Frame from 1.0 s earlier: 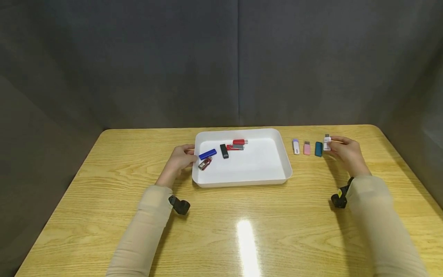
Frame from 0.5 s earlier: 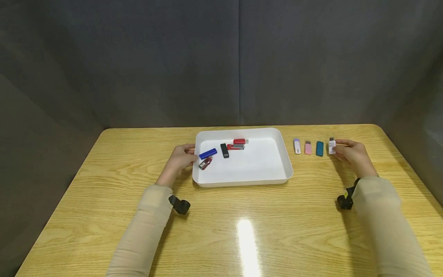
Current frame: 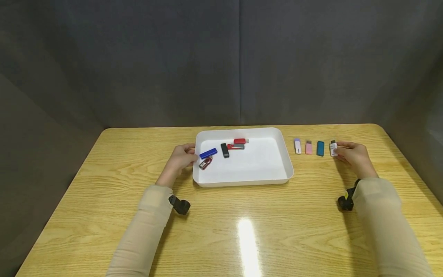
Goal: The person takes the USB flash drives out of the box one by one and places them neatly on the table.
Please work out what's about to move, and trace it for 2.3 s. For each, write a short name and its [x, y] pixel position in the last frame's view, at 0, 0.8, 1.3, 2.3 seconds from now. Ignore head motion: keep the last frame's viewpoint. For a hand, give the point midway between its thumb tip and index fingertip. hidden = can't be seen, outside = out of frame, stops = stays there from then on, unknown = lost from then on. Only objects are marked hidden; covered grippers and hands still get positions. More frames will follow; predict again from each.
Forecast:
right hand: [329, 146] [331, 148] [327, 138] [261, 138]

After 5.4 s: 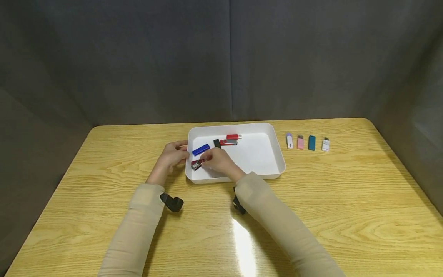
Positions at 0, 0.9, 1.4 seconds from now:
dark red and black USB flash drive: [197, 164] [207, 161] [215, 160]
right hand: [204, 161] [213, 159] [219, 159]

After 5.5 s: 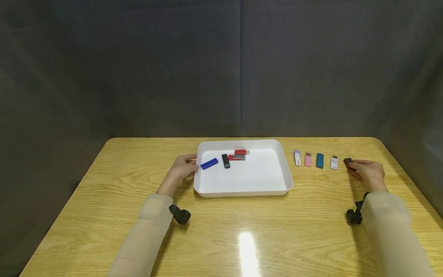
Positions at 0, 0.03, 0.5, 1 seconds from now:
right hand: [343, 161] [343, 161] [343, 163] [323, 142]

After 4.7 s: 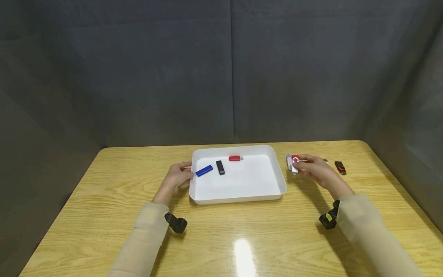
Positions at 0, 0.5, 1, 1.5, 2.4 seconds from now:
red and silver swivel USB flash drive: [295, 164] [294, 175] [293, 177] stops
right hand: [291, 160] [289, 168] [289, 171] [289, 174] [290, 160]

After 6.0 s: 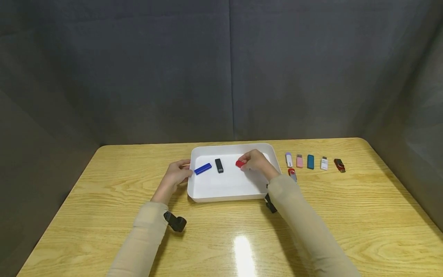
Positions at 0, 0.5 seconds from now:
bright red USB flash drive: [240, 164] [246, 155]
right hand: [240, 163] [244, 153]

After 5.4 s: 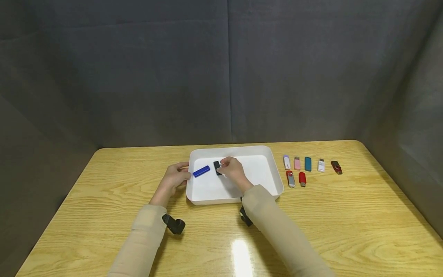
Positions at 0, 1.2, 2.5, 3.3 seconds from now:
black USB flash drive: [218, 168] [218, 170] [227, 164] [238, 158]
right hand: [221, 166] [220, 170] [228, 162] [239, 154]

